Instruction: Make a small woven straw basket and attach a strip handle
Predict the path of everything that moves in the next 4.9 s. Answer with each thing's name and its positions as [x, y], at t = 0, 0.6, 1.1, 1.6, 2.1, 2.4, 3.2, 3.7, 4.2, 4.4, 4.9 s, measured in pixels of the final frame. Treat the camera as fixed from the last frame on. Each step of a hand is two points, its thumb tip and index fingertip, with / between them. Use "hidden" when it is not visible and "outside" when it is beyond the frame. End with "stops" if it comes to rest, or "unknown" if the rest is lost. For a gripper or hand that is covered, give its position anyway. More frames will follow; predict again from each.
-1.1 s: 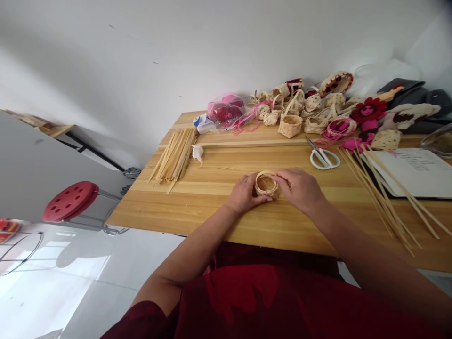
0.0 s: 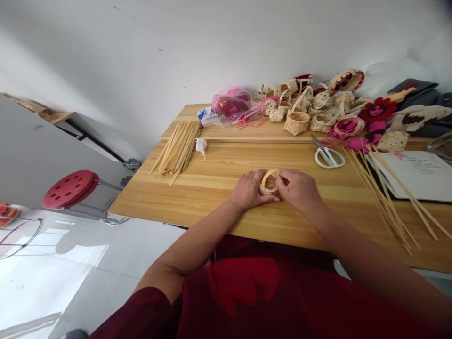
small woven straw basket with strip handle: [270, 184] [271, 186] [272, 184] [272, 185] [271, 185] [271, 184] [262, 179] [264, 180] [268, 183] stops
left hand: [281, 202]/[269, 174] [282, 202]/[270, 175] [281, 200]/[269, 176] [282, 202]/[270, 176] [282, 202]/[269, 176] [283, 203]/[269, 170] [270, 192]/[253, 157] [273, 194]/[261, 162] [276, 202]/[269, 170] [275, 201]/[266, 168] [276, 201]/[271, 173]
right hand: [279, 177]/[283, 186] [279, 173]/[280, 179] [280, 171]/[279, 176] [281, 176]/[280, 181] [279, 175]/[279, 180] [281, 177]/[278, 173] [288, 190]/[281, 181] [280, 192]/[276, 187] [272, 173]/[268, 169] [271, 170]/[268, 170] [273, 171]/[272, 172]

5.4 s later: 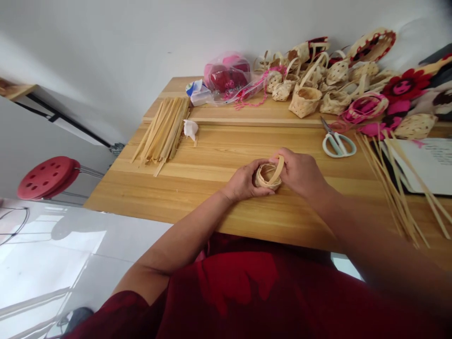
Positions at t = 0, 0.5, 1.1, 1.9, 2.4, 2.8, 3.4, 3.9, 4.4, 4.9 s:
left hand: [275, 196]/[270, 163] [275, 196]/[270, 162] [274, 198]/[269, 163] [277, 198]/[268, 156] [275, 185]/[265, 153] [276, 188]/[273, 165] [279, 193]/[274, 166] [280, 194]/[266, 159] [279, 192]/[267, 160] [276, 191]/[270, 159]
right hand: [275, 160]/[272, 160] [273, 156]/[269, 156] [277, 160]/[271, 160] [281, 168]/[278, 162] [285, 176]/[281, 173] [281, 178]/[269, 177] [284, 178]/[274, 180] [285, 167]/[283, 162] [288, 160]/[281, 146] [284, 155]/[268, 151]

